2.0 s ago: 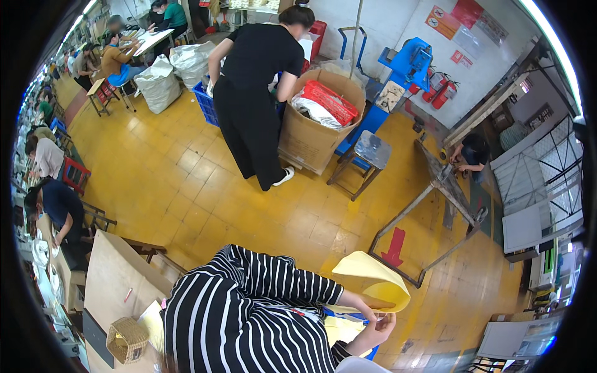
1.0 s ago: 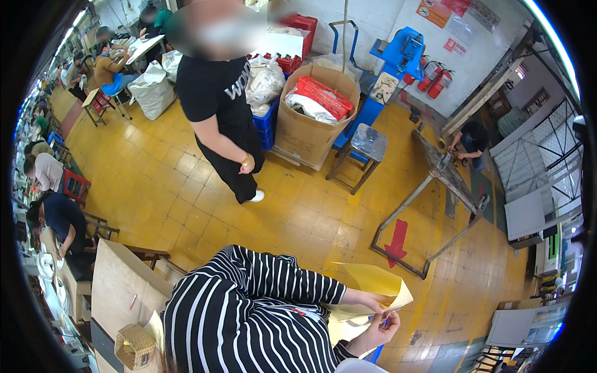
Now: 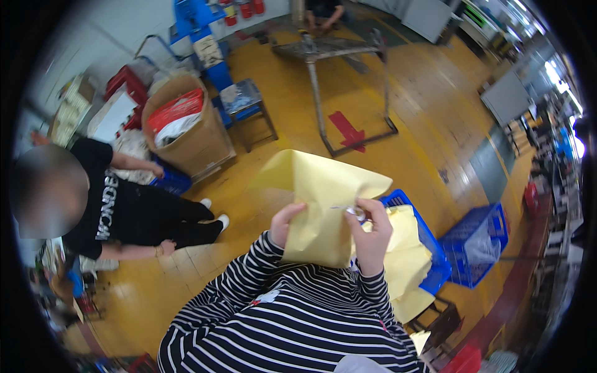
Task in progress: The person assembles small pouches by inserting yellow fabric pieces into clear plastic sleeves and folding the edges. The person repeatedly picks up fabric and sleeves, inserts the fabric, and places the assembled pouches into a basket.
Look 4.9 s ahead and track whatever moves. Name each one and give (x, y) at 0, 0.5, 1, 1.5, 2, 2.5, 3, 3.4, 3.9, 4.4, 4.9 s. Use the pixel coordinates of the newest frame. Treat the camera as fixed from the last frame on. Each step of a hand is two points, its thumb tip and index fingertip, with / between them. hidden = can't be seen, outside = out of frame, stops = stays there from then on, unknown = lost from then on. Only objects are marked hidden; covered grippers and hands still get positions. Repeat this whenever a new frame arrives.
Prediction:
yellow backing sheet: (325, 203) (312, 193) (308, 184) (407, 260) (440, 266) (399, 291) stops
white paper strip: (355, 213) (348, 210) (365, 242) (367, 345) outside outside outside (308, 352) (281, 372) outside outside
left hand: (295, 204)/(319, 204) (310, 202)/(331, 200) (282, 178)/(295, 173) (407, 232)/(407, 236) (431, 231)/(431, 231) (368, 254)/(375, 255) (340, 315)/(369, 320) (327, 336)/(318, 337) (289, 365)/(293, 372) outside outside
right hand: (350, 214)/(358, 204) (343, 212)/(349, 212) (387, 234)/(390, 231) (373, 362)/(375, 362) outside outside outside outside outside outside outside

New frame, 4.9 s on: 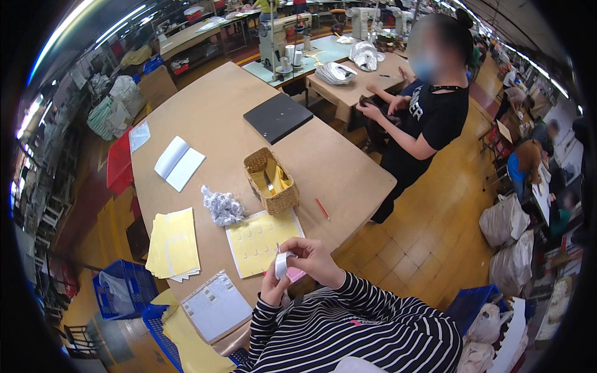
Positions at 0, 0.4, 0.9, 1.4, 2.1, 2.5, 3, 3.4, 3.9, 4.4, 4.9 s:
white paper strip: (282, 263) (288, 261) (294, 281) (277, 280) (266, 276) (271, 283) (263, 273) (246, 265) (246, 265) (219, 244) hidden
left hand: (287, 277)/(277, 254) (276, 269)/(277, 264) (285, 277)/(291, 269) (278, 285)/(282, 270) (270, 277)/(271, 264) (273, 292)/(278, 275) (270, 277)/(271, 268) (249, 267)/(250, 257) (242, 267)/(239, 255) (220, 247)/(211, 239) (234, 215)/(213, 218)
right hand: (286, 260)/(283, 250) (300, 266)/(296, 261) (296, 287)/(296, 276) (286, 294)/(287, 283) (271, 295)/(272, 279) (277, 294)/(282, 286) (270, 291)/(273, 276) (260, 303)/(265, 284) (290, 303)/(292, 298) (289, 253)/(288, 250) (299, 233)/(296, 227)

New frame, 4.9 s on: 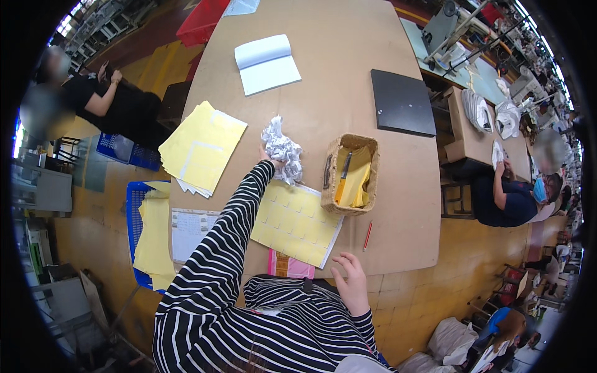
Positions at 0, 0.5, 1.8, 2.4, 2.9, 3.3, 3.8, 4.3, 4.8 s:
crumpled wad of white strips: (283, 152) (277, 155) (262, 237) (333, 298) (391, 336) (407, 339) (455, 320) (474, 326) (524, 253)
left hand: (285, 159)/(262, 143) (272, 163)/(260, 151) (261, 257)/(264, 234) (289, 301)/(309, 282) (382, 340)/(383, 335) (396, 342)/(395, 334) (469, 304)/(469, 302) (460, 270)/(457, 267) (441, 245)/(435, 244)
right hand: (335, 269)/(337, 259) (303, 253)/(302, 239) (284, 274)/(290, 257) (332, 324)/(337, 318) (392, 349)/(393, 344) (407, 351)/(408, 348) (457, 331)/(456, 330) (476, 332)/(477, 331) (524, 268)/(526, 263)

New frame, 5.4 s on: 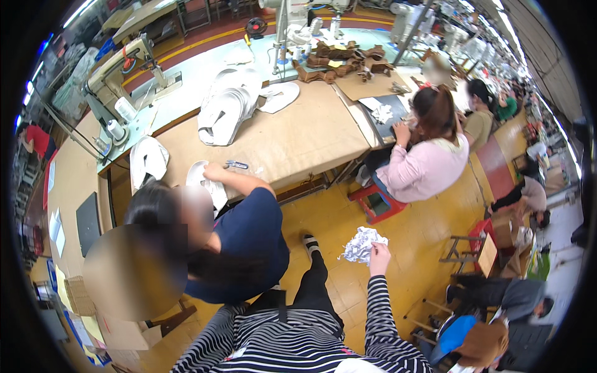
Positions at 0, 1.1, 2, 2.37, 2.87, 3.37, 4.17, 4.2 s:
left hand: (247, 293)/(247, 293) (303, 318)/(303, 320) (303, 322)/(303, 321) (321, 346)/(321, 344) (298, 355)/(299, 352) outside outside outside
right hand: (374, 247)/(373, 243) (311, 198)/(313, 198) (322, 236)/(325, 231) (294, 290)/(293, 285) (247, 318)/(247, 314) (199, 342)/(200, 337) (117, 338)/(106, 336) (114, 336)/(105, 334)

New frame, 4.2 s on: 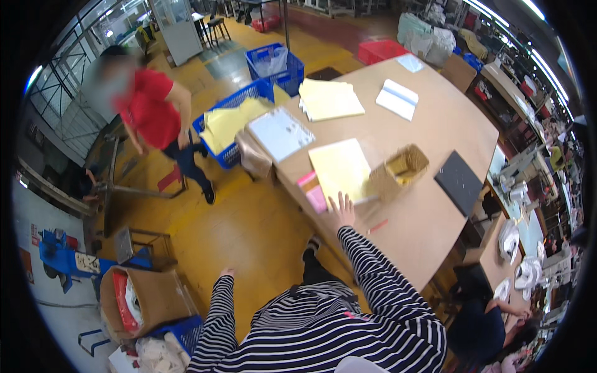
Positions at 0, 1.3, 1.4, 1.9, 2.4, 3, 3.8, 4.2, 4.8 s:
yellow label sheet with small white marks: (342, 172) (413, 143) (406, 155) stops
wicker basket: (399, 172) (392, 174) (391, 173) (389, 189) (391, 178) (397, 173) stops
small yellow sheet with white stripe: (329, 104) (329, 104) (329, 104) (329, 104) (329, 104) (326, 106) (338, 146) (338, 146) (347, 145)
large yellow sheet with white border: (342, 97) (342, 97) (342, 97) (342, 97) (342, 97) (343, 103) (358, 144) (358, 144) (367, 143)
left hand: (237, 271)/(236, 269) (369, 188)/(380, 183) (364, 189)/(376, 184) (318, 189)/(322, 189) (310, 172)/(313, 171) (317, 133)/(315, 117) (322, 162)/(325, 163) (318, 149)/(308, 146) (325, 139)/(329, 124)
right hand: (336, 216)/(333, 198) (393, 177)/(401, 167) (385, 179)/(389, 174) (377, 190)/(379, 194) (388, 183)/(389, 186) (354, 191)/(354, 190) (339, 172)/(342, 169) (331, 182)/(334, 179) (331, 192)/(334, 191)

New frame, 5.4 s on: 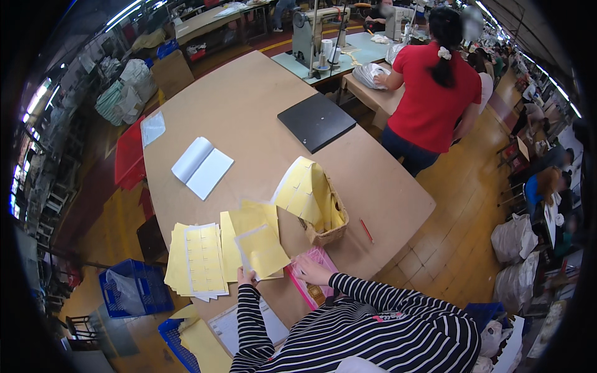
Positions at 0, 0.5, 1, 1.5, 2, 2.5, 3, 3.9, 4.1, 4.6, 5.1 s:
small yellow sheet with white stripe: (260, 244) (276, 265) (296, 254) (288, 248) (318, 243) (310, 264) stops
large yellow sheet with white border: (241, 228) (255, 255) (227, 297) (229, 295) (229, 294) (250, 286) (294, 246) (322, 233) stops
left hand: (253, 271)/(247, 265) (266, 299)/(261, 296) (211, 326)/(207, 324) (216, 326)/(211, 322) (215, 326)/(212, 321) (247, 296)/(245, 291) (303, 268)/(303, 259) (329, 283)/(319, 271) (330, 286)/(319, 273) (331, 289)/(322, 275) (332, 290)/(323, 277)
right hand: (298, 275)/(295, 260) (303, 270)/(302, 271) (322, 260)/(320, 258) (317, 239)/(315, 242) (335, 217)/(334, 220) (350, 219)/(354, 212) (313, 270)/(309, 260) (333, 277)/(329, 271) (334, 279)/(330, 274) (335, 282)/(333, 278) (337, 284)/(335, 279)

